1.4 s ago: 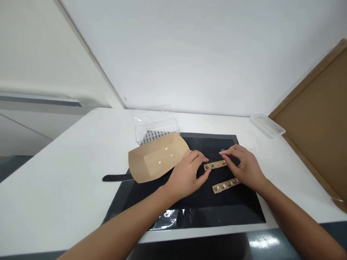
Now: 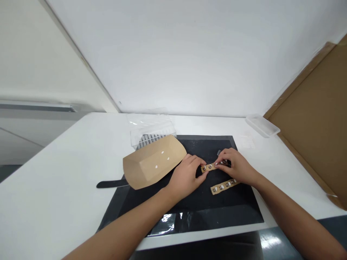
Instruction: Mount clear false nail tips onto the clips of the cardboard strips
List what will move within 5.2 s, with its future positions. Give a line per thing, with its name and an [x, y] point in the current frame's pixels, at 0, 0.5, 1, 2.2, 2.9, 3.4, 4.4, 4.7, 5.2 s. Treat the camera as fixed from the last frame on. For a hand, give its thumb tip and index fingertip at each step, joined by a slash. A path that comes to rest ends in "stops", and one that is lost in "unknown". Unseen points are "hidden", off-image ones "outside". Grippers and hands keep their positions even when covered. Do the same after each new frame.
right hand: [216, 165]/[216, 166] [216, 166]/[216, 165] [217, 165]/[216, 166] [221, 164]/[222, 163] [222, 157]/[223, 158] [223, 152]/[223, 153] [223, 154]/[224, 154] [226, 154]/[225, 150] [225, 155]/[225, 151]

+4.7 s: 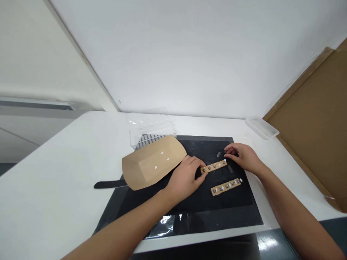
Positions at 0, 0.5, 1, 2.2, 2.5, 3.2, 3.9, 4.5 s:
small white adhesive tab: [225, 152] [225, 152] [223, 152] [228, 149] [223, 160] [216, 172] [216, 175] [215, 179]
left hand: [205, 171]/[205, 170] [204, 172]/[205, 171] [204, 172]/[204, 171] [205, 171]/[207, 166] [211, 173]/[215, 166] [213, 174]/[217, 174] [213, 177]/[217, 174] [210, 182]/[213, 185]
right hand: [226, 155]/[225, 151] [225, 157]/[225, 152] [226, 152]/[222, 153] [230, 149]/[230, 149] [224, 160]/[224, 158] [216, 173]/[217, 172] [216, 180]/[215, 177] [218, 181]/[218, 176]

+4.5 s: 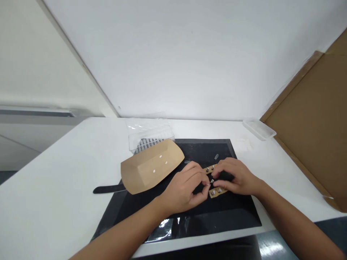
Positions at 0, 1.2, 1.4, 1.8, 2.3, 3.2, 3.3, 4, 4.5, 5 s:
left hand: [207, 184]/[210, 187] [209, 180]/[211, 179] [209, 179]/[211, 178] [210, 179]/[211, 178] [209, 179]/[210, 178] [208, 179]/[215, 175] [207, 179]/[214, 175] [207, 181]/[208, 184] [206, 183]/[205, 188] [208, 184]/[209, 184]
right hand: [214, 183]/[215, 178] [213, 182]/[210, 177] [213, 181]/[212, 177] [213, 182]/[211, 181] [215, 176]/[217, 185] [215, 178]/[214, 184] [214, 178]/[215, 185] [211, 181]/[214, 188] [210, 183]/[212, 191] [212, 181]/[217, 191]

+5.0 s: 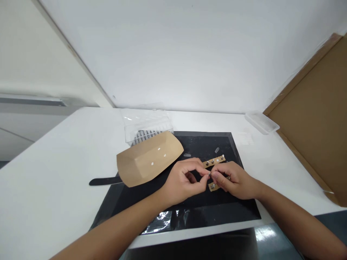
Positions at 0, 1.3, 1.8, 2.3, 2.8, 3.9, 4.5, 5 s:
left hand: [208, 178]/[209, 178] [204, 180]/[203, 185] [204, 184]/[202, 187] [210, 181]/[206, 181] [209, 176]/[209, 174] [210, 175]/[212, 170] [210, 173]/[210, 172] [211, 177]/[213, 177]
right hand: [212, 175]/[217, 186] [209, 180]/[215, 189] [209, 178]/[209, 185] [211, 172]/[209, 180] [212, 170]/[213, 180] [212, 169]/[214, 180] [213, 170]/[212, 178] [214, 173]/[212, 178]

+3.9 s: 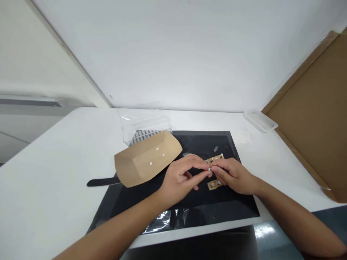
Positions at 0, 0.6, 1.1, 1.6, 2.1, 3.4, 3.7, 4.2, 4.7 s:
small white adhesive tab: [209, 170] [209, 169] [210, 173] [211, 171] [211, 171] [211, 171] [213, 172] [217, 172] [219, 166]
left hand: [209, 174]/[211, 169] [209, 172]/[209, 171] [210, 176]/[212, 175] [209, 175]/[213, 176] [209, 176]/[213, 176] [207, 174]/[212, 174] [208, 177]/[212, 175] [204, 172]/[205, 175] [163, 138]/[164, 137]
right hand: [210, 168]/[213, 179] [211, 169]/[211, 177] [212, 172]/[211, 177] [211, 171]/[210, 176] [211, 172]/[210, 176] [209, 178]/[212, 181] [209, 181]/[211, 184] [211, 174]/[208, 174] [213, 166]/[205, 161]

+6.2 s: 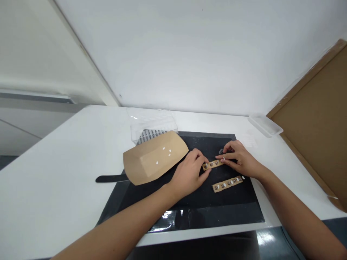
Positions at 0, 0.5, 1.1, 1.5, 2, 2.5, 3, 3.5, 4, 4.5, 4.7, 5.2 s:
right hand: [222, 161]/[215, 157] [222, 161]/[221, 160] [223, 162]/[222, 161] [223, 161]/[222, 162] [224, 162]/[223, 163] [223, 161]/[223, 162] [226, 162]/[225, 158] [225, 164]/[223, 161] [223, 162]/[222, 162] [223, 162]/[224, 162] [223, 163]/[223, 163] [225, 161]/[228, 160]

